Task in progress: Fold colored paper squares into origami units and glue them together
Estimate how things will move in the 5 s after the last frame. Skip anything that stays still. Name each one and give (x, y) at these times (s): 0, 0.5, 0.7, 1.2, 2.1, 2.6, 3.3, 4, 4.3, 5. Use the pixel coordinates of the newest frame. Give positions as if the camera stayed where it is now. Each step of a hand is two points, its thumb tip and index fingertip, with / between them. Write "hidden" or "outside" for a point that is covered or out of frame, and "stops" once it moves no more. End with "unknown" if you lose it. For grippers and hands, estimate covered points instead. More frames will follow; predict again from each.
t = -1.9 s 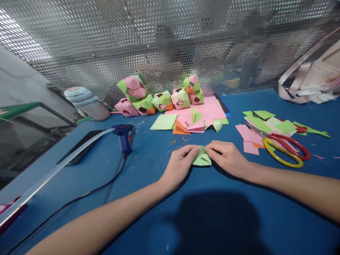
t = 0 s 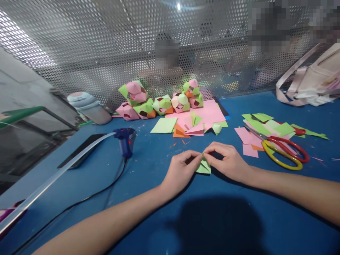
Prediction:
light green origami unit: (203, 164) (200, 160) (201, 160) (200, 159) (201, 161) (202, 155) (200, 153) (197, 149) (198, 151) (199, 152)
left hand: (202, 157)/(206, 160) (199, 153)/(201, 156) (199, 153)/(201, 156) (199, 151)/(197, 156) (202, 153)/(200, 156) (202, 155)/(200, 152) (205, 161)/(202, 151) (202, 153)/(197, 147) (202, 156)/(199, 148) (200, 151)/(200, 149)
right hand: (207, 155)/(205, 159) (203, 156)/(204, 156) (203, 155)/(205, 159) (204, 156)/(202, 153) (204, 155)/(204, 157) (204, 156)/(206, 158) (204, 154)/(202, 155) (206, 147)/(202, 145) (204, 150)/(201, 149) (205, 151)/(202, 150)

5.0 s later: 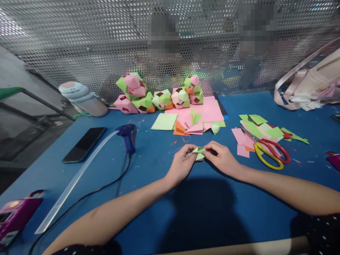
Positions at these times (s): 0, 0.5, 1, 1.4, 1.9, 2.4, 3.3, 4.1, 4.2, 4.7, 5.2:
light green origami unit: (199, 153) (201, 154) (200, 156) (198, 156) (200, 157) (200, 156) (201, 160) (198, 157) (199, 158) stops
right hand: (205, 152)/(202, 151) (206, 152)/(206, 155) (205, 153)/(205, 156) (204, 154)/(204, 156) (203, 153)/(205, 156) (204, 153)/(206, 156) (204, 156)/(207, 160) (202, 156)/(201, 156) stops

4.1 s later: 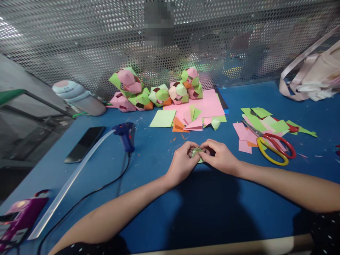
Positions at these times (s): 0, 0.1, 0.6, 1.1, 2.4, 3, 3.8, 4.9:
light green origami unit: (198, 154) (198, 155) (200, 155) (200, 157) (202, 157) (201, 151) (199, 152) (193, 145)
left hand: (197, 155)/(199, 150) (198, 155)/(199, 148) (200, 152)/(199, 151) (199, 153)/(198, 153) (199, 151)/(204, 149) (197, 149)/(198, 146) (199, 148)/(195, 148) (195, 145)/(194, 143)
right hand: (201, 153)/(200, 153) (201, 153)/(199, 152) (202, 151)/(201, 149) (203, 150)/(201, 151) (203, 149)/(203, 152) (206, 145)/(206, 148) (203, 149)/(206, 154) (204, 146)/(204, 150)

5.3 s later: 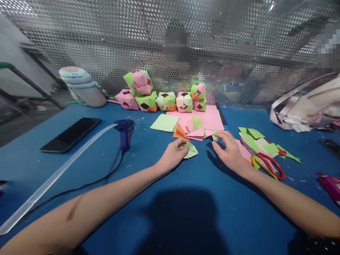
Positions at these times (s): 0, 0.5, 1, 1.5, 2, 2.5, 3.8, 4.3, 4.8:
light green origami unit: (191, 150) (191, 151) (193, 150) (187, 143) stops
pink paper square: (195, 134) (195, 134) (195, 134) (200, 128) (195, 162) (195, 166) (200, 174) (199, 177) (203, 168)
left hand: (190, 149)/(191, 146) (189, 151)/(192, 148) (191, 153)/(195, 146) (184, 146)/(188, 139) (192, 159)/(192, 150) (190, 164)/(195, 150) (192, 169)/(195, 170) (191, 168)/(194, 169) (191, 161)/(195, 164)
right hand: (213, 145)/(212, 138) (217, 130)/(217, 124) (213, 136)/(209, 129) (205, 127)/(204, 130) (203, 157)/(202, 158) (202, 161)/(199, 151) (208, 175)/(204, 175) (207, 178)/(201, 175) (210, 165)/(205, 164)

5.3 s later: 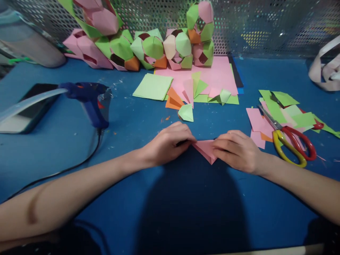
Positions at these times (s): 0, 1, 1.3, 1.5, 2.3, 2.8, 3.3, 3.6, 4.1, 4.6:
left hand: (190, 141)/(197, 145) (190, 141)/(198, 143) (190, 141)/(198, 144) (190, 142)/(197, 144) (216, 200)/(214, 159) (209, 175)/(208, 151) (213, 179)/(212, 155) (214, 182)/(212, 153) (211, 169)/(203, 154) (203, 150)/(205, 146)
right hand: (218, 155)/(212, 155) (218, 161)/(214, 161) (219, 161)/(215, 162) (220, 162)/(215, 163) (220, 177)/(212, 162) (219, 174)/(212, 162) (216, 166)/(206, 151) (217, 166)/(211, 149) (234, 157)/(231, 151) (229, 152)/(235, 155)

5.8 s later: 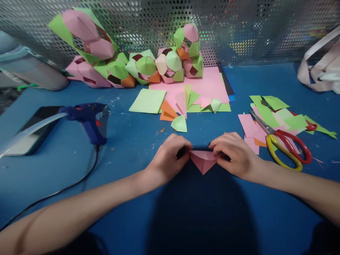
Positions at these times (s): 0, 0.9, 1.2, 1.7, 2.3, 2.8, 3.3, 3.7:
left hand: (186, 151)/(192, 151) (181, 149)/(189, 154) (181, 150)/(189, 155) (185, 156)/(192, 159) (209, 187)/(207, 165) (203, 178)/(195, 159) (201, 175)/(203, 163) (202, 173)/(200, 163)
right hand: (217, 154)/(216, 157) (212, 166)/(206, 167) (212, 166)/(207, 167) (212, 167)/(207, 167) (221, 167)/(213, 166) (229, 164)/(230, 172) unknown

